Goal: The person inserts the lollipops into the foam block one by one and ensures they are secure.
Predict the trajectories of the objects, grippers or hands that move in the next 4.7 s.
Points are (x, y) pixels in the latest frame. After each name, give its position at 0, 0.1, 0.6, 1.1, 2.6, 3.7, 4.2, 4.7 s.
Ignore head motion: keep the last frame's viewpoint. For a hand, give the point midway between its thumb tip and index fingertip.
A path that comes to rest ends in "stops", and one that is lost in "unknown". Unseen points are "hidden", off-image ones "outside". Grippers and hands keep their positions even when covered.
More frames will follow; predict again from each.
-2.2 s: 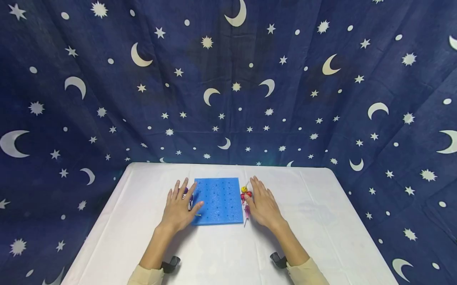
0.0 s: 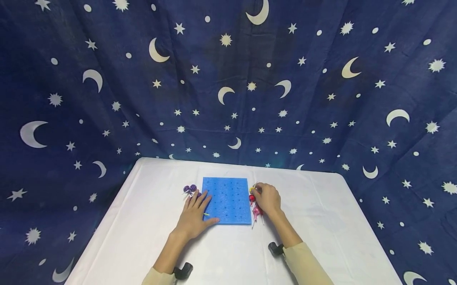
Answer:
yellow lollipop: (253, 190) (252, 190) (254, 188) (256, 185) (254, 179) (245, 176) (242, 174) (241, 175)
right hand: (255, 190) (254, 189) (256, 185) (257, 183) (253, 179) (245, 175) (242, 173) (241, 174)

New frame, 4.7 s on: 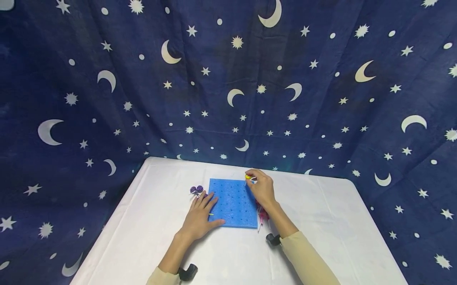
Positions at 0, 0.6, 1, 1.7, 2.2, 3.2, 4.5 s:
right hand: (248, 177) (247, 177) (247, 179) (247, 177) (249, 179) (257, 192) (259, 202)

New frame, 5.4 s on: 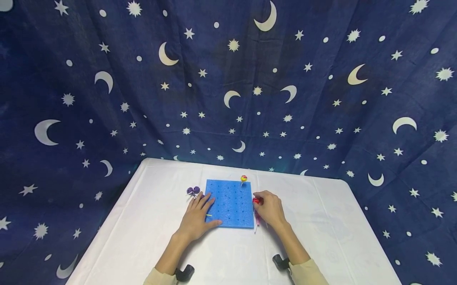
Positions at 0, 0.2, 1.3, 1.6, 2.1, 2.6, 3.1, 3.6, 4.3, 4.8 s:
red lollipop: (256, 201) (257, 201) (256, 196) (257, 192) (254, 187) (252, 184) (249, 182) (245, 181) (241, 178) (239, 177)
right hand: (256, 200) (256, 201) (256, 197) (257, 193) (254, 189) (252, 185) (249, 183) (245, 181) (241, 178) (239, 178)

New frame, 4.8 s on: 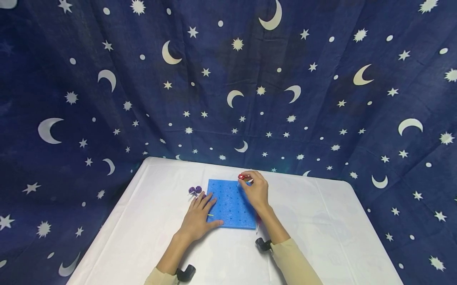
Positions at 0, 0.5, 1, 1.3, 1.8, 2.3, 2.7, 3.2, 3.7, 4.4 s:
right hand: (242, 178) (241, 177) (239, 177) (239, 179) (239, 179) (240, 178) (247, 179) (255, 183) (262, 191) (265, 198)

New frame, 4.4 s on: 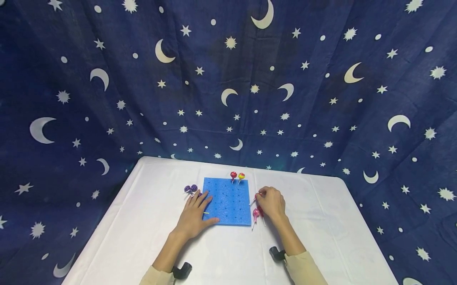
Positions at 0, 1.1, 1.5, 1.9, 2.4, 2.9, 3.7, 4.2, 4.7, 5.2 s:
red lollipop: (261, 195) (260, 192) (257, 186) (249, 182) (241, 178) (236, 176) (232, 176) stops
right hand: (260, 194) (259, 193) (258, 186) (250, 182) (241, 178) (237, 177) (232, 177) stops

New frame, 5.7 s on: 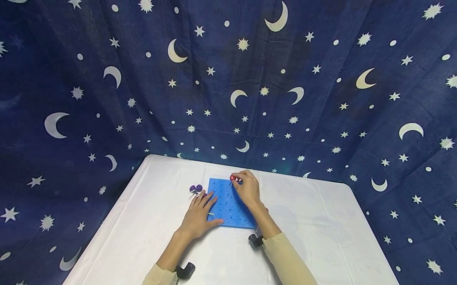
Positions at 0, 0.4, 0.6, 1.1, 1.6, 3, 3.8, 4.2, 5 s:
red lollipop: hidden hidden hidden hidden hidden (266, 211) (267, 208) (269, 201) (263, 189)
right hand: (234, 178) (233, 179) (236, 180) (245, 184) (254, 191) (266, 210) (268, 209) (268, 201) (263, 189)

